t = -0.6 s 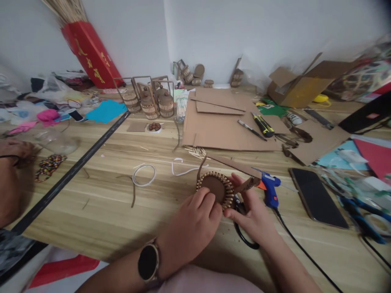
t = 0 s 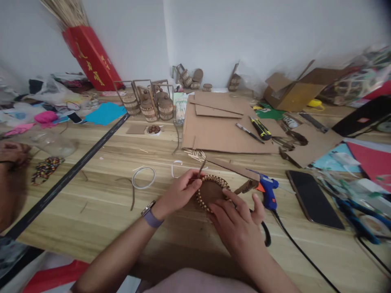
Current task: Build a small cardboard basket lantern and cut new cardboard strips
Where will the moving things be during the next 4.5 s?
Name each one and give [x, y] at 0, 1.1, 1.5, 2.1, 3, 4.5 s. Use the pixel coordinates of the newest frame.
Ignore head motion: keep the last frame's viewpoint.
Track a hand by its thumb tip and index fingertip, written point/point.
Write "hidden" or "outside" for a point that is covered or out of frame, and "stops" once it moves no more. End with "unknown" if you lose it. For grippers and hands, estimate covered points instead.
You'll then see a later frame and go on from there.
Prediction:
woven cardboard basket with handle: [213, 202] [210, 196] [210, 194] [212, 193] [216, 190] [218, 192]
round woven cardboard tray: [212, 193] [215, 187] [215, 185] [216, 184] stops
left hand: [202, 179]/[205, 175] [199, 181]/[203, 178] [197, 181]/[202, 178] [199, 183]/[204, 179] [219, 205]/[203, 162] [229, 212]/[198, 164]
right hand: [210, 209]/[208, 205] [212, 202]/[211, 207] [212, 197]/[213, 202] [220, 198]/[216, 199] [220, 201]/[220, 182] [228, 208]/[233, 171]

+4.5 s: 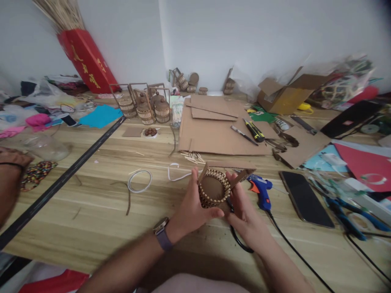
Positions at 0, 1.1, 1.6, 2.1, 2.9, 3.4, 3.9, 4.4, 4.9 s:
left hand: [225, 214]/[194, 167] [212, 154]/[213, 171] [208, 157]/[206, 174] [209, 157]/[205, 173] [231, 161]/[225, 172] [245, 169]/[239, 179] [247, 174]/[239, 175] [238, 142]/[234, 161] [213, 147]/[210, 171]

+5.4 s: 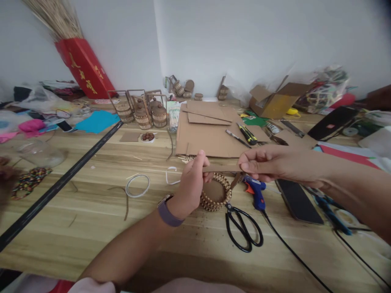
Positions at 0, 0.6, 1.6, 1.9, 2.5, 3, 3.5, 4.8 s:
left hand: [202, 150]/[202, 174] [202, 150]/[203, 176] [201, 155]/[206, 177] [201, 156]/[205, 178] stops
right hand: [236, 177]/[247, 176] [240, 183]/[250, 177] [236, 174]/[249, 173] [237, 175]/[251, 174] [239, 176]/[252, 175] [236, 169]/[230, 165] [236, 167]/[230, 164] [235, 167]/[235, 170]

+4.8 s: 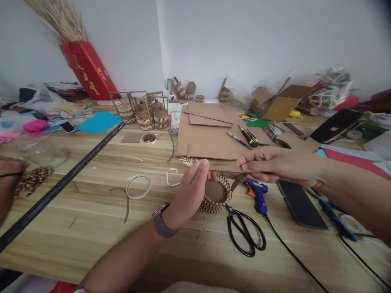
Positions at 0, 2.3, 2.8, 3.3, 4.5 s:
woven cardboard basket with handle: [215, 198] [150, 152] [153, 147] stops
round woven cardboard tray: [216, 191] [150, 144] [153, 140] stops
small flat cardboard offcuts: [210, 116] [210, 116] [210, 116] [210, 116] [209, 107]
left hand: [205, 159]/[209, 179] [132, 116]/[128, 125] [134, 114]/[136, 121] [191, 155]/[192, 152] [190, 145]/[194, 146]

